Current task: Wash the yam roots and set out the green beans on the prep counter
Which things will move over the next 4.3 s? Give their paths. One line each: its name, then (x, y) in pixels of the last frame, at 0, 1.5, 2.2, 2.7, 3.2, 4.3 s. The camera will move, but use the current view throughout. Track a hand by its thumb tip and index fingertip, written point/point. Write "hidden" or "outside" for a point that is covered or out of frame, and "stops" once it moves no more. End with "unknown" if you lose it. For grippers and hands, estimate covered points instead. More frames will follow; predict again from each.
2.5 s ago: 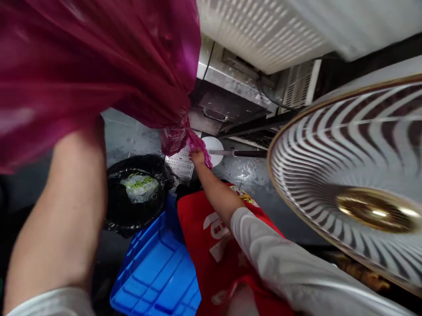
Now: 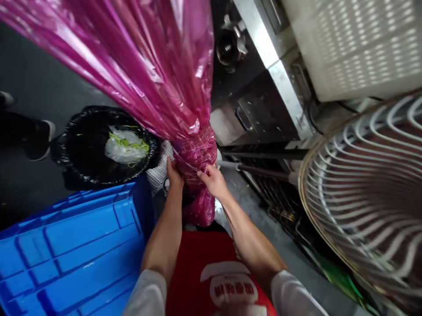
long purple plastic bag of yam roots: (194, 149) hidden hidden (259, 214) (258, 215) (261, 219)

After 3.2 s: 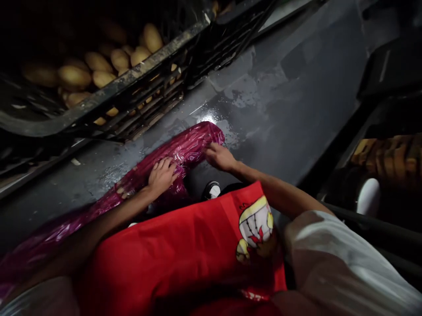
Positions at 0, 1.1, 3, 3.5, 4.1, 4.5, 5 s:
long purple plastic bag of yam roots: (138, 180) (146, 180) (180, 168) (189, 164) (182, 165) (189, 168) (196, 165)
left hand: (178, 174)/(177, 166) (197, 155)/(197, 157) (173, 189)/(168, 187) (213, 143)/(208, 135) (207, 131)/(195, 134) (219, 141)/(212, 132) (215, 137)/(214, 136)
right hand: (205, 157)/(200, 153) (200, 153)/(201, 148) (226, 149)/(229, 140) (226, 156)/(223, 155) (222, 163)/(218, 156) (219, 153)/(215, 157) (228, 149)/(226, 148)

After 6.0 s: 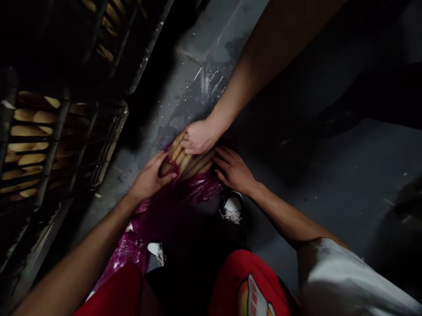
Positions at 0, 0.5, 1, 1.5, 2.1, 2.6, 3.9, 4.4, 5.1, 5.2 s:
left hand: (174, 172)/(169, 154) (147, 195)/(153, 191) (150, 201)/(155, 188) (149, 199)/(154, 186) (149, 197)/(153, 185) (149, 197)/(154, 185) (150, 196)/(154, 185) (149, 192)/(154, 187) (170, 201)/(170, 200) (170, 199)/(169, 199)
right hand: (216, 171)/(210, 159) (215, 183)/(210, 174) (198, 193)/(189, 190) (195, 205)/(194, 203) (198, 212)/(199, 214) (198, 212)/(199, 214) unknown

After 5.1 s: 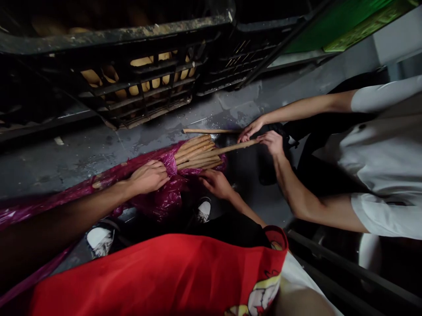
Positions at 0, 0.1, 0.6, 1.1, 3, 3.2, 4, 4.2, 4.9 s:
left hand: (170, 178)/(164, 180) (169, 177)/(163, 179) (168, 174)/(161, 176) (161, 170)/(152, 173) (175, 159)/(165, 164) (173, 159)/(164, 164) (170, 158)/(162, 163) stops
right hand: (200, 178)/(196, 178) (198, 180)/(195, 180) (196, 183)/(193, 184) (199, 180)/(194, 180) (195, 151)/(197, 147) unknown

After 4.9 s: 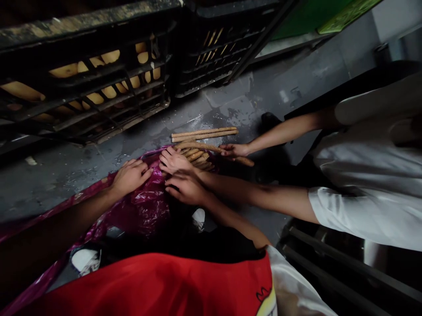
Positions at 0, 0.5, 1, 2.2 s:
long thin yam root piece: (214, 149) (214, 149) (214, 149) (207, 110)
left hand: (151, 170)/(145, 175) (149, 164)/(141, 170) (155, 135)/(153, 139) (213, 164)/(210, 161)
right hand: (165, 191)/(164, 189) (182, 188)/(181, 190) unknown

